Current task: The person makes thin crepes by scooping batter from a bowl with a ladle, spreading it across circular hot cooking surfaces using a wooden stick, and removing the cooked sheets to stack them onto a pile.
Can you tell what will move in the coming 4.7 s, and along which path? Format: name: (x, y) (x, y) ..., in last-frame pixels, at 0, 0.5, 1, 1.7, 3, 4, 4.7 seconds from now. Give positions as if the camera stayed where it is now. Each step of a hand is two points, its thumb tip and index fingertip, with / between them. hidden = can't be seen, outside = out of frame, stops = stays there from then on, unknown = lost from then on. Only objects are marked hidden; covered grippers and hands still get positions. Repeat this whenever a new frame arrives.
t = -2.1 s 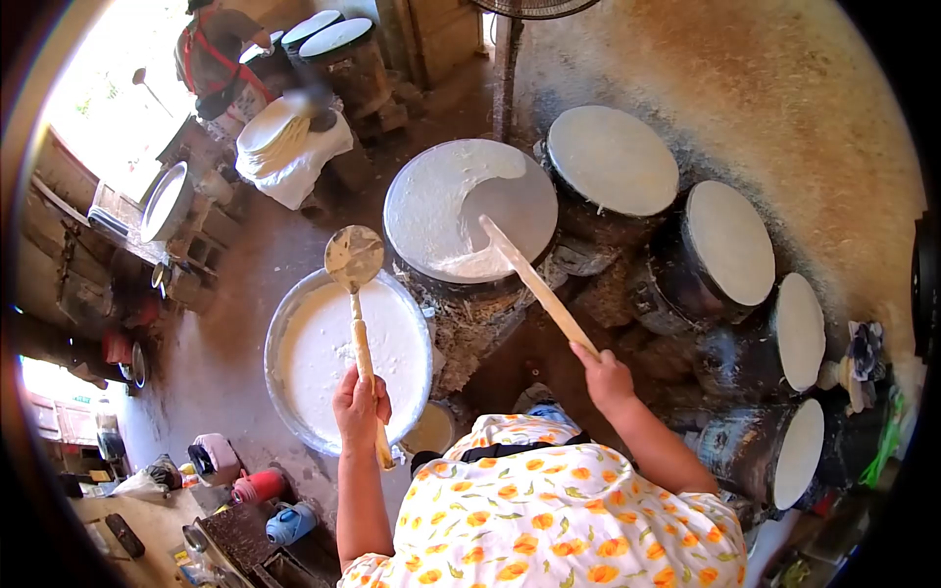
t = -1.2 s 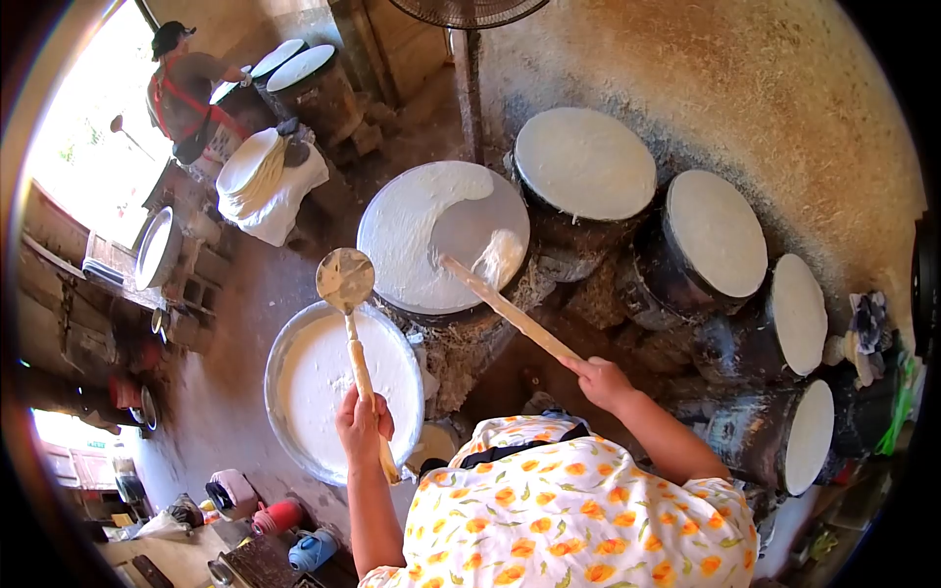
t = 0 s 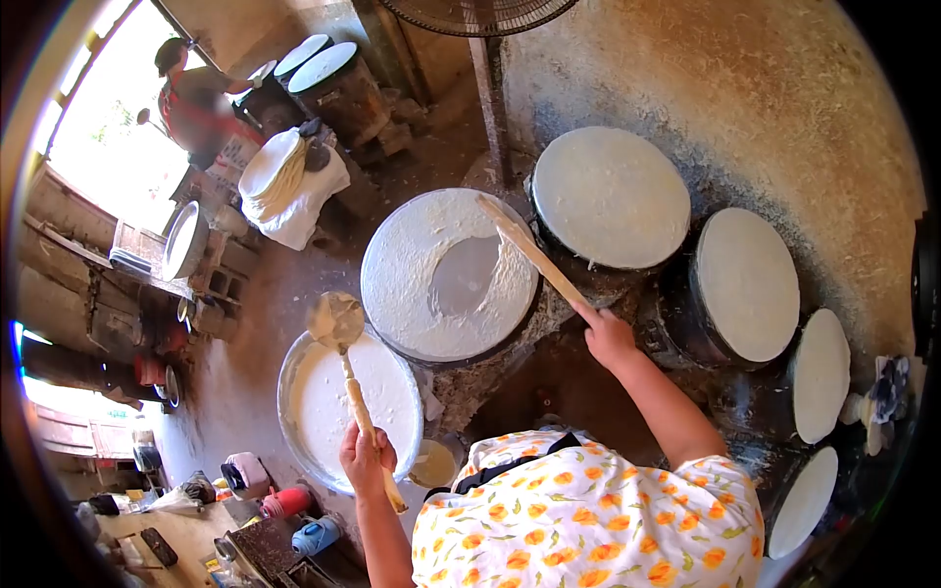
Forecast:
metal ladle with wooden handle: (357, 397) (363, 399) (371, 395) (371, 397) (376, 431) (220, 479) (325, 418)
flat wooden spreading stick: (541, 262) (538, 242) (540, 254) (526, 283) (501, 349) (436, 338) (438, 365)
left hand: (362, 429)/(371, 426) (370, 430)/(379, 423) (376, 426)/(386, 425) (375, 427)/(385, 427) (380, 431)/(379, 434) (230, 508)/(235, 488) (335, 435)/(341, 443)
right hand: (595, 329)/(575, 301) (581, 304)/(565, 274) (588, 316)/(572, 288) (580, 349)/(562, 323) (573, 430)/(550, 408) (524, 398)/(497, 382) (529, 426)/(500, 412)

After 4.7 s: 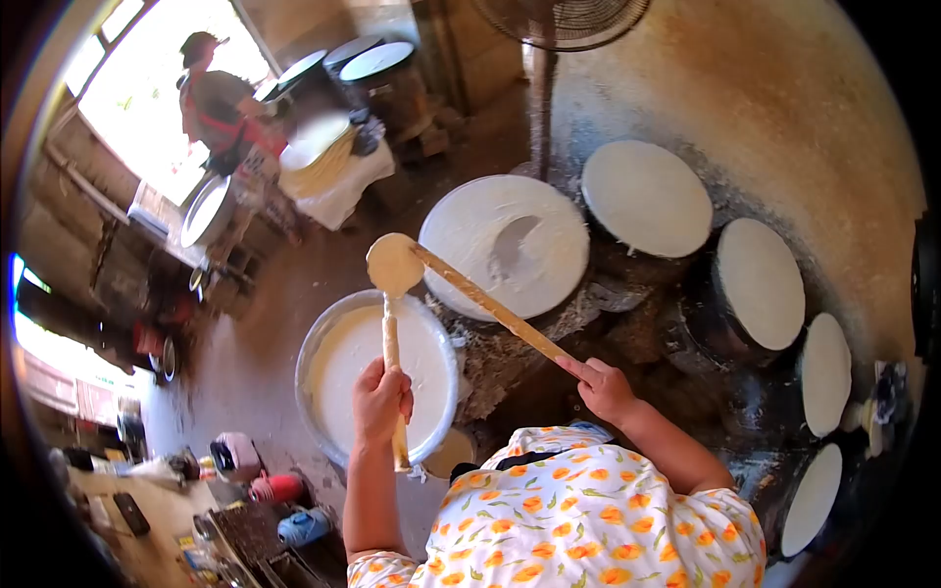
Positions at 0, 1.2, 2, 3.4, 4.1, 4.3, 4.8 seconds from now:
metal ladle with wooden handle: (391, 350) (499, 303) (486, 338) (487, 359) (417, 370) (339, 401) (399, 423)
flat wooden spreading stick: (503, 315) (584, 250) (583, 262) (552, 294) (535, 271) (534, 317) (576, 337)
left hand: (398, 369)/(404, 378) (503, 321)/(508, 330) (490, 357)/(495, 364) (490, 372)/(493, 380) (407, 419)/(433, 387) (343, 445)/(359, 412) (394, 428)/(396, 430)
right hand: (583, 381)/(561, 361) (624, 303)/(611, 281) (631, 321)/(617, 299) (608, 351)/(589, 328) (591, 317)/(574, 293) (608, 361)/(582, 347) (617, 399)/(603, 366)

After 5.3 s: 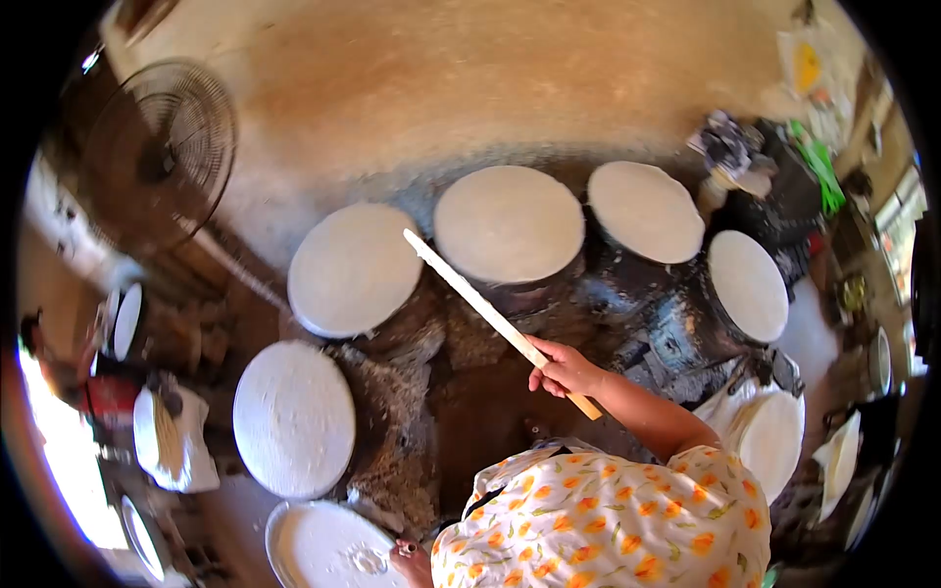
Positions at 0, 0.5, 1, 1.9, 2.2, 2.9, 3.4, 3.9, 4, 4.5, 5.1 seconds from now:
flat wooden spreading stick: (500, 323) (651, 264) (666, 261) (677, 279) (743, 316) (752, 297) (744, 278) (748, 289) (745, 285) (750, 280) (726, 310)
left hand: (390, 542)/(395, 543) (419, 472)/(423, 473) (421, 422)/(424, 424) (446, 406)/(447, 406) (518, 401)/(518, 402) (553, 375)/(553, 373) (544, 357)/(545, 357) (542, 367)/(542, 367) (543, 370)/(543, 370) (542, 368)/(543, 366) (571, 342)/(572, 341)
right hand: (543, 371)/(523, 337) (660, 310)/(659, 279) (671, 317)/(670, 289) (670, 342)/(677, 313) (740, 360)/(744, 333) (749, 356)/(752, 332) (746, 334)/(745, 313) (749, 346)/(755, 320) (750, 344)/(750, 319) (746, 331)/(749, 315) (726, 356)/(731, 331)

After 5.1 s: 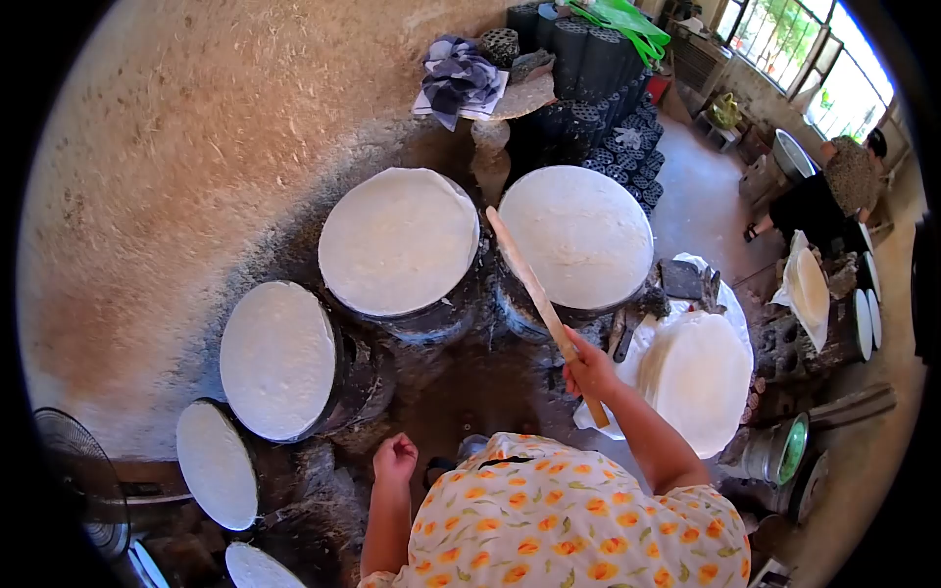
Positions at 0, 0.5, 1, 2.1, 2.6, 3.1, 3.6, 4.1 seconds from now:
flat wooden spreading stick: (545, 309) (507, 350) (492, 361) (711, 441) (716, 456) (572, 340) (336, 484) (300, 555)
thin round white crepe: (398, 243) (398, 243) (395, 241) (728, 348) (706, 384) stops
left hand: (396, 436)/(396, 436) (411, 329)/(399, 308) (436, 308)/(421, 276) (709, 325)/(710, 327) (657, 379)/(660, 378) (457, 464)/(457, 459) outside outside
right hand: (572, 366)/(566, 329) (562, 422)/(551, 388) (549, 423)/(538, 388) (665, 488)/(690, 470) (674, 497)/(697, 484) (614, 411)/(604, 383) (424, 501)/(395, 491) (356, 554)/(336, 552)

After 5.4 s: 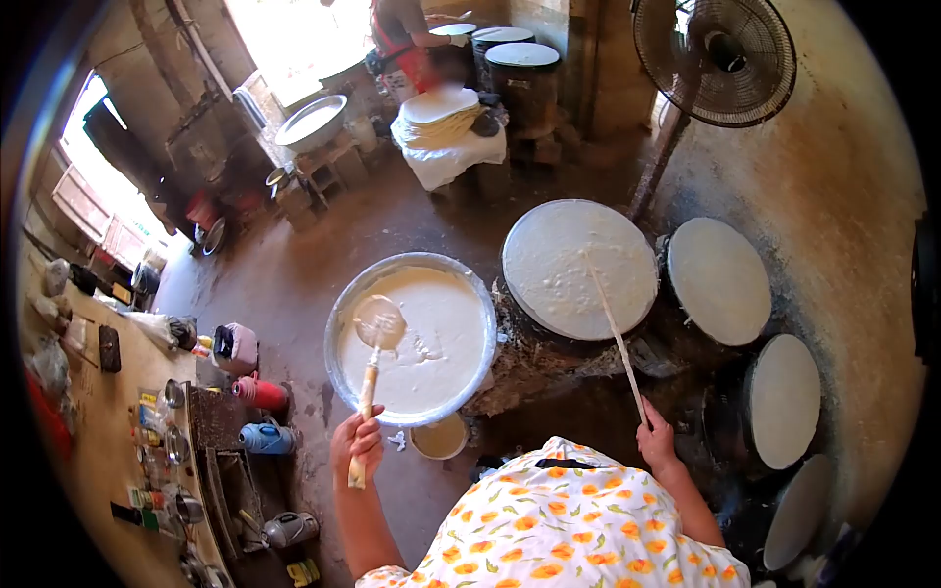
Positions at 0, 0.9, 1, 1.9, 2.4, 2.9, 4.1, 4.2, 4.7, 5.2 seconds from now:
metal ladle with wooden handle: (369, 388) (762, 355) (811, 397) (820, 520) hidden (845, 493) (861, 457) (860, 454) (850, 452) (847, 452)
flat wooden spreading stick: (619, 344) (757, 393) (790, 423) (764, 571) (762, 569) (800, 542) (805, 515) stops
left hand: (357, 414)/(379, 408) (735, 375)/(735, 375) (785, 413)/(787, 411) (810, 507)/(818, 506) (858, 496)/(862, 494) (833, 493)/(831, 496) (847, 455)/(847, 463) (847, 456)/(845, 462) (836, 454)/(833, 459) (833, 454)/(831, 457)
right hand: (643, 427)/(642, 399) (723, 496)/(743, 475) (743, 514)/(764, 495) outside/(736, 587) (718, 586)/(736, 584) (775, 555)/(788, 549) (769, 543)/(783, 535) (774, 540)/(792, 529) (776, 542)/(792, 529) (778, 551)/(791, 535)

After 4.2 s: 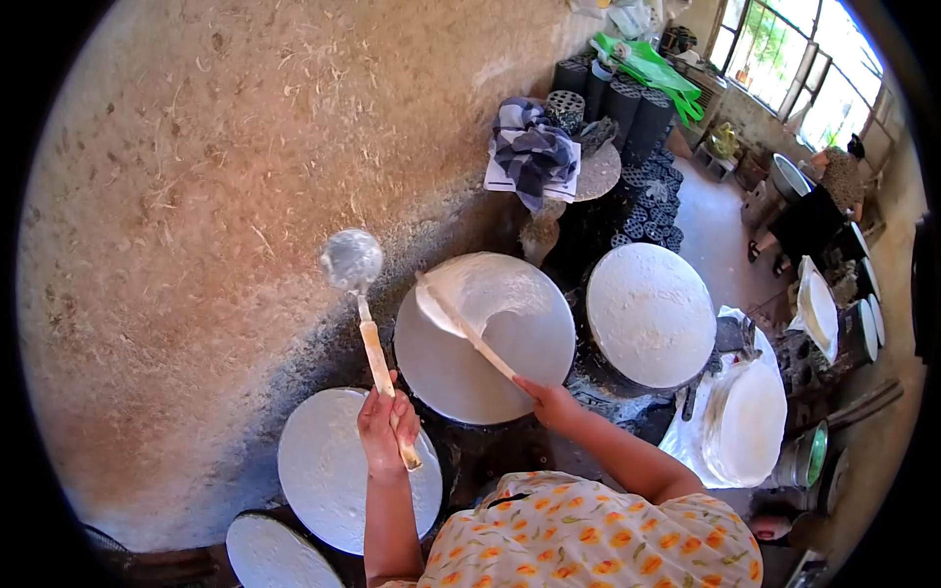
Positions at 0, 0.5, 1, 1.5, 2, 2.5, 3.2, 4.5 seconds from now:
metal ladle with wooden handle: (373, 348) (376, 379) (376, 401) (387, 414) (395, 433) (423, 453) (400, 488) (417, 480)
flat wooden spreading stick: (478, 341) (475, 337) (479, 349) (494, 370) (510, 369) (541, 333) (502, 417) (550, 436)
left hand: (385, 394)/(396, 374) (390, 420)/(398, 406) (393, 441)/(398, 423) (409, 452)/(411, 435) (421, 466)/(421, 450) (449, 486)/(447, 471) (420, 524)/(423, 505) (432, 519)/(436, 501)
right hand: (538, 400)/(516, 373) (539, 383)/(515, 364) (552, 370)/(525, 357) (589, 370)/(558, 364) (598, 362)/(568, 363) (601, 349)/(579, 335) (566, 459)/(551, 445) (602, 486)/(591, 474)

